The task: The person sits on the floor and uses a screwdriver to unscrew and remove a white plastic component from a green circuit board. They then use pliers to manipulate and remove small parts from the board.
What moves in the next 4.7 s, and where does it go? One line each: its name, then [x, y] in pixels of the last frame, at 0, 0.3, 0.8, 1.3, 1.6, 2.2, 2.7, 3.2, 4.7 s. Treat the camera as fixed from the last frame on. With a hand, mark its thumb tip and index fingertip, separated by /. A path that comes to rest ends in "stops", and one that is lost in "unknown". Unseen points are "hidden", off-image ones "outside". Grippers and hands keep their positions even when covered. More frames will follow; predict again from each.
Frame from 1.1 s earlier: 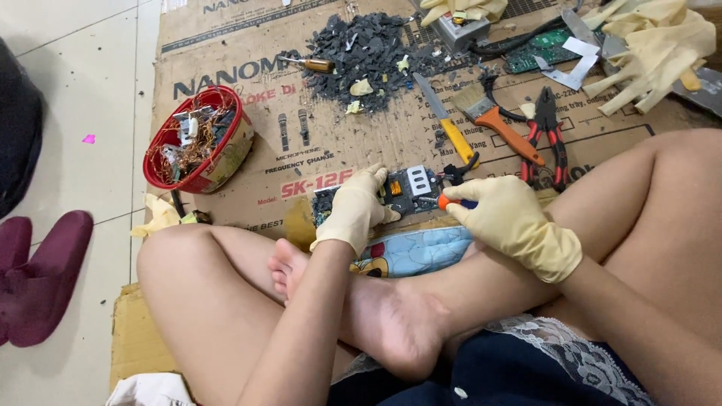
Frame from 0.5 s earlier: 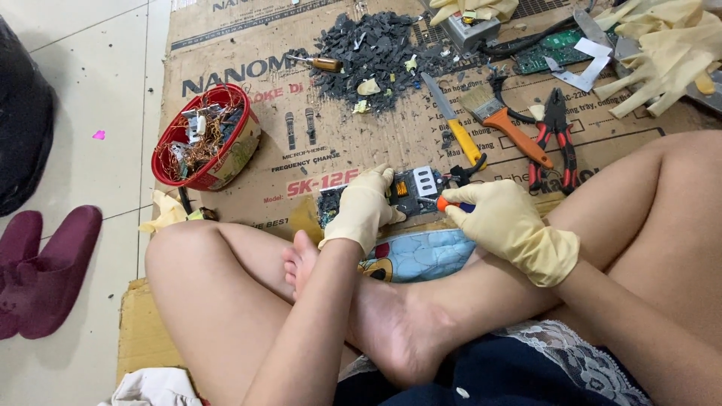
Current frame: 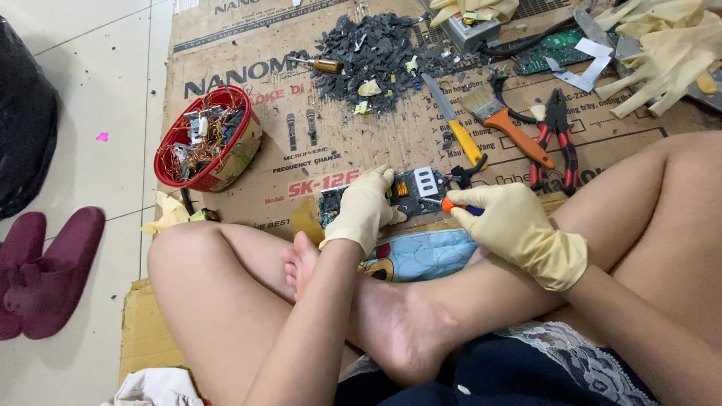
green circuit board with white component: [388, 196] [388, 196] [387, 196] [385, 198] [384, 197] [374, 200] [375, 200] [372, 200] [382, 186]
orange and blue screwdriver: [451, 205] [455, 209] [449, 205] [451, 195] [449, 195] [447, 195] [451, 194] [451, 195] [451, 175]
left hand: [399, 224]/[392, 172] [398, 223]/[391, 171] [398, 222]/[391, 174] [395, 221]/[391, 174] [397, 221]/[388, 168] [422, 212]/[415, 189] [424, 178]/[425, 180] [426, 212]/[418, 191] [401, 205]/[372, 167]
right hand: [454, 211]/[446, 195] [457, 213]/[450, 204] [451, 211]/[444, 196] [454, 196]/[446, 188] [454, 201]/[446, 186] [450, 199]/[443, 185] [453, 201]/[448, 186] [453, 203]/[450, 192] [454, 176]/[466, 179]

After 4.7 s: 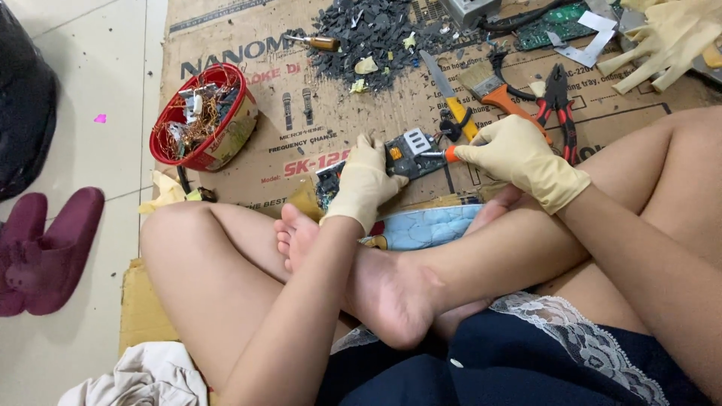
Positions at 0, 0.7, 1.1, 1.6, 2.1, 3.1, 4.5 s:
green circuit board with white component: [385, 166] [380, 153] [405, 179] [400, 187] [399, 187] [404, 187] [402, 179]
orange and blue screwdriver: [455, 153] [459, 119] [486, 165] [495, 184] [482, 187] [478, 193] [480, 186]
left hand: [404, 184]/[375, 146] [401, 160]/[393, 133] [424, 201]/[422, 164] [412, 194]/[426, 163] [414, 190]/[427, 174] [419, 193]/[432, 170] [416, 185]/[432, 161]
right hand: [458, 154]/[471, 157] [457, 132]/[463, 136] [488, 164]/[502, 173] [495, 183]/[526, 209] [481, 182]/[508, 204] [479, 189]/[488, 215] [483, 184]/[504, 206]

